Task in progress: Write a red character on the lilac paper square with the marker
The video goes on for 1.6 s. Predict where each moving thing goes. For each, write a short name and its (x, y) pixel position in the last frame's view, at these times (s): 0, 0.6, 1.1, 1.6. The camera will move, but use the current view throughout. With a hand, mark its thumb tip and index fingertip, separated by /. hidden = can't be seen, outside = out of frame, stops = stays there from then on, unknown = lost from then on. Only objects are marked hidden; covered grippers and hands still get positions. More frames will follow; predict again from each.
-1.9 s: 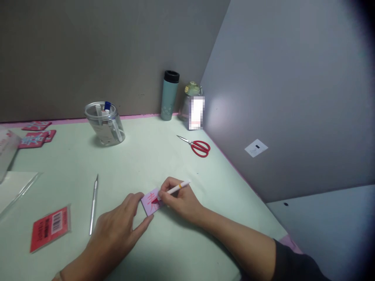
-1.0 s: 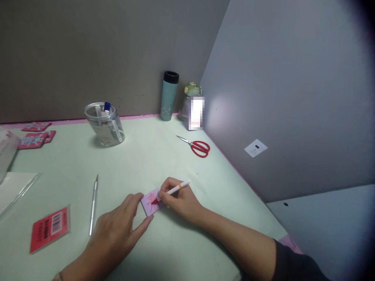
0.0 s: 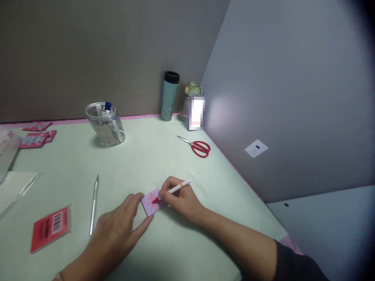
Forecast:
white marker with red tip: (172, 190) (172, 190) (173, 190) (188, 184)
right hand: (159, 194)/(164, 197) (160, 194)/(164, 196) (160, 193)/(164, 196) (172, 179)/(165, 178)

